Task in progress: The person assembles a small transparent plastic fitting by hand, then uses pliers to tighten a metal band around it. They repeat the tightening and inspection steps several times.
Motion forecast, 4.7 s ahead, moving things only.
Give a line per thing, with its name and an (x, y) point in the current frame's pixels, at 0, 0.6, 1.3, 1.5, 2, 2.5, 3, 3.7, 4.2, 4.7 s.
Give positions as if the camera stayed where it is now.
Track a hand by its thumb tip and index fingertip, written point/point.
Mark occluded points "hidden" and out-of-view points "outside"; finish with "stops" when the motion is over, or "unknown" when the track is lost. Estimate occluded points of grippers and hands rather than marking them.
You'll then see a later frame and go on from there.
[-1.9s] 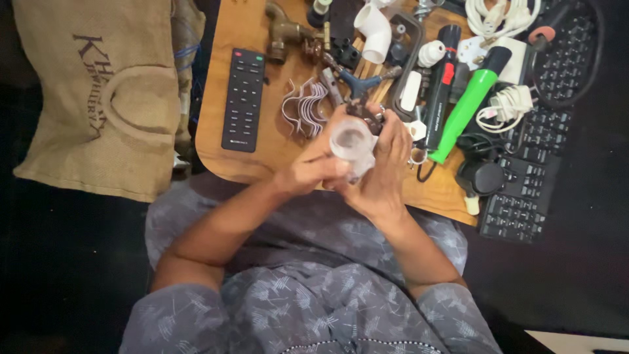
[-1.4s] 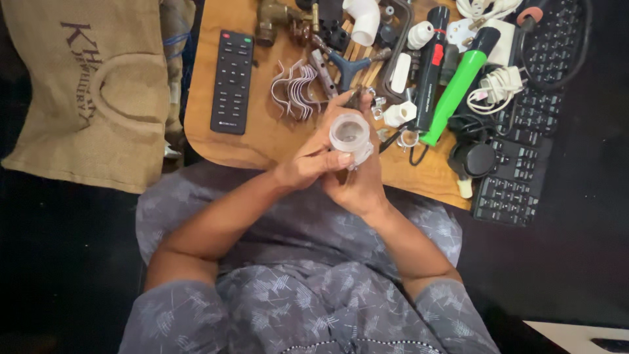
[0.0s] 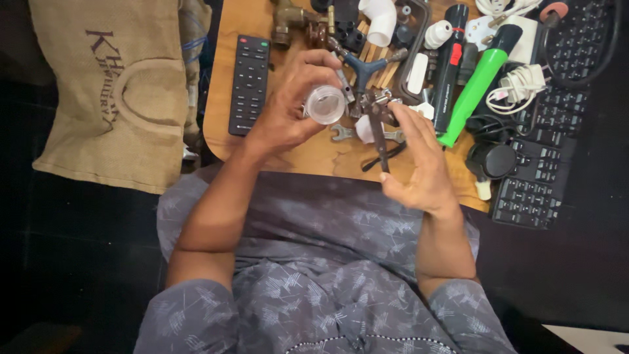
transparent plastic fitting with metal band: (323, 104) (306, 71) (298, 88) (298, 94) (300, 98) (295, 96) (287, 98) (293, 98) (295, 104) (299, 101)
dark metal pliers: (377, 130) (387, 101) (373, 124) (356, 144) (332, 147) (328, 148) (326, 149) (333, 145) (336, 143) (340, 143)
left hand: (338, 117)/(335, 86) (289, 53)/(309, 47) (291, 53)/(318, 63) (296, 58)/(324, 73) (295, 67)/(319, 65) (283, 67)/(305, 59) (276, 78)/(287, 58) (282, 78)/(291, 58) (288, 93)/(283, 63) (290, 81)/(292, 60)
right hand: (385, 177)/(397, 108) (428, 137)/(378, 101) (410, 162)/(375, 114) (372, 189)/(369, 119) (336, 184)/(349, 122) (332, 188)/(344, 127) (331, 188)/(341, 132) (338, 181)/(346, 126) (341, 182)/(347, 131) (346, 180)/(350, 129)

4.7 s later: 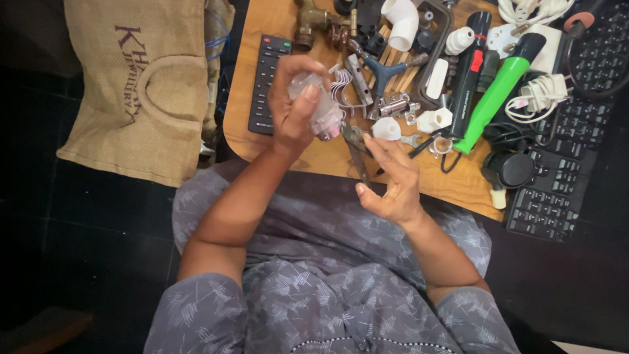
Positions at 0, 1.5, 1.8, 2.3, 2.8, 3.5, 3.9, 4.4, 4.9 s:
transparent plastic fitting with metal band: (319, 108) (335, 107) (335, 110) (328, 116) (330, 123) (330, 123) (327, 128) (324, 97) (358, 143)
dark metal pliers: (357, 150) (370, 139) (369, 138) (375, 145) (371, 155) (372, 155) (368, 154) (425, 96) (432, 89)
left hand: (312, 88)/(316, 67) (324, 85)/(321, 88) (324, 86)/(323, 92) (329, 80)/(330, 95) (332, 89)/(330, 94) (336, 86)/(333, 95) (336, 94)/(331, 103) (316, 58)/(327, 76) (359, 101)/(365, 127)
right hand: (361, 187)/(367, 137) (370, 168)/(387, 121) (371, 167)/(386, 123) (383, 181)/(394, 128) (382, 190)/(385, 138) (383, 189)/(384, 138) (378, 183)/(377, 138) (410, 125)/(441, 91) (386, 149)/(380, 145)

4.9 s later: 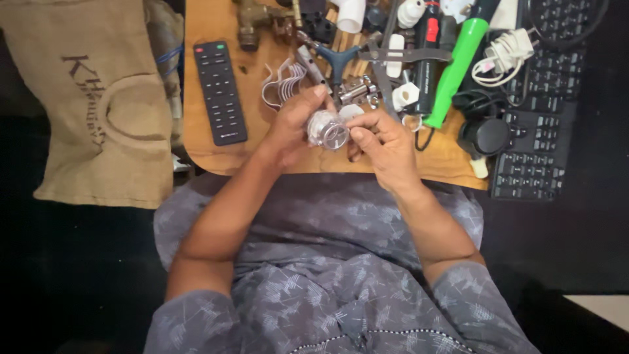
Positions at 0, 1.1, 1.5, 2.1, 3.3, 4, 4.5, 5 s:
left hand: (320, 88)/(331, 113) (319, 98)/(327, 119) (322, 99)/(328, 119) (323, 95)/(331, 115) (320, 94)/(327, 114) (324, 100)/(328, 115) (323, 101)/(327, 116) (325, 105)/(327, 119)
right hand: (357, 131)/(350, 128) (350, 144)/(348, 139) (345, 148)/(347, 140) (354, 139)/(350, 135) (357, 146)/(359, 140) (363, 144)/(365, 126) (357, 145)/(358, 141) (363, 145)/(363, 142)

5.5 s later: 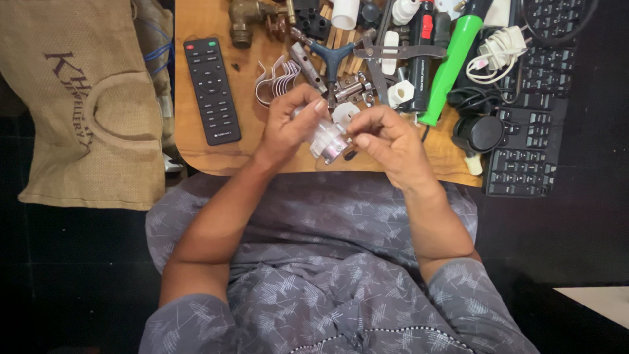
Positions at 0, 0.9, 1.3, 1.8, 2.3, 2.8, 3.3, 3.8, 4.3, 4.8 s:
transparent plastic fitting with metal band: (326, 137) (326, 136) (327, 136) (325, 137) (322, 133) (324, 135) (322, 133) (326, 134) (359, 143) (359, 150)
left hand: (320, 105)/(321, 116) (319, 104)/(320, 113) (321, 104)/(320, 113) (319, 102)/(320, 111) (314, 97)/(314, 109) (319, 101)/(318, 110) (315, 100)/(315, 109) (316, 100)/(317, 109) (351, 110)/(350, 120) (360, 115)/(354, 126)
right hand: (363, 140)/(361, 130) (358, 134)/(352, 129) (354, 134)/(352, 133) (350, 135)/(347, 131) (355, 135)/(350, 128) (354, 136)/(349, 132) (353, 135)/(346, 129) (354, 124)/(351, 129) (391, 145)/(385, 132) (389, 131)/(373, 142)

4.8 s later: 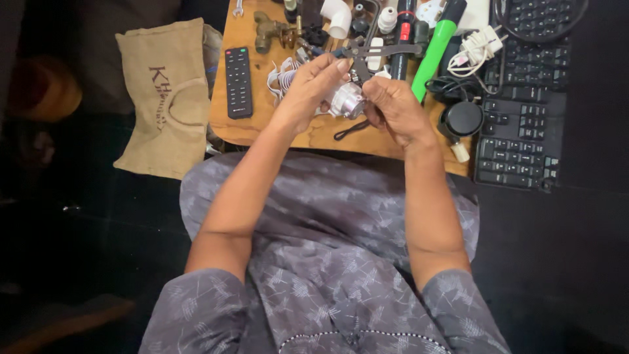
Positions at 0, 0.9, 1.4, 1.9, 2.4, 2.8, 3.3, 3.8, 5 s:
transparent plastic fitting with metal band: (345, 100) (335, 92) (337, 96) (355, 77) (356, 80) (360, 76) (353, 81) (353, 84) (348, 87)
left hand: (341, 63)/(341, 79) (326, 65)/(330, 76) (331, 64)/(338, 77) (355, 96)/(351, 67) (354, 99)/(353, 71) (356, 95)/(354, 61) (350, 95)/(352, 68) (354, 99)/(352, 71) (333, 82)/(360, 76)
right hand: (372, 85)/(366, 105) (372, 83)/(363, 102) (361, 94)/(359, 94) (394, 73)/(380, 74) (383, 78)/(377, 87) (389, 79)/(388, 85) (385, 77)/(383, 84) (380, 72)/(380, 78) (390, 72)/(388, 80)

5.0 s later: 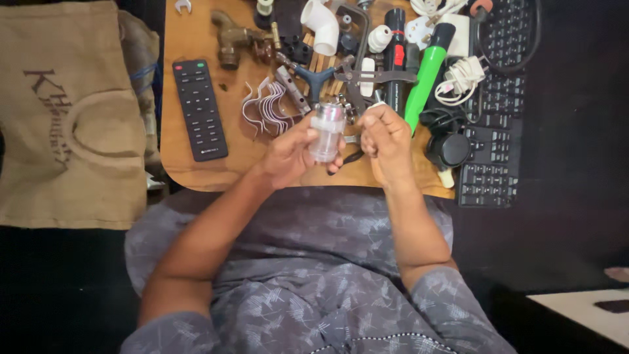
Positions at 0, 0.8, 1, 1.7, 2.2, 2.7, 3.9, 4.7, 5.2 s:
transparent plastic fitting with metal band: (326, 133) (329, 130) (326, 128) (327, 124) (323, 117) (321, 108) stops
left hand: (312, 131)/(336, 118) (330, 152)/(331, 114) (323, 143)/(331, 114) (325, 140)/(334, 101) (322, 135)/(320, 101) (318, 122)/(316, 95) (321, 122)/(315, 94) (323, 122)/(319, 95) (317, 122)/(315, 94)
right hand: (368, 115)/(365, 122) (350, 127)/(348, 123) (348, 128)/(352, 122) (346, 123)/(345, 119) (348, 114)/(348, 115) (347, 114)/(350, 113) (345, 109)/(347, 109) (346, 111)/(350, 109) (349, 114)/(353, 104)

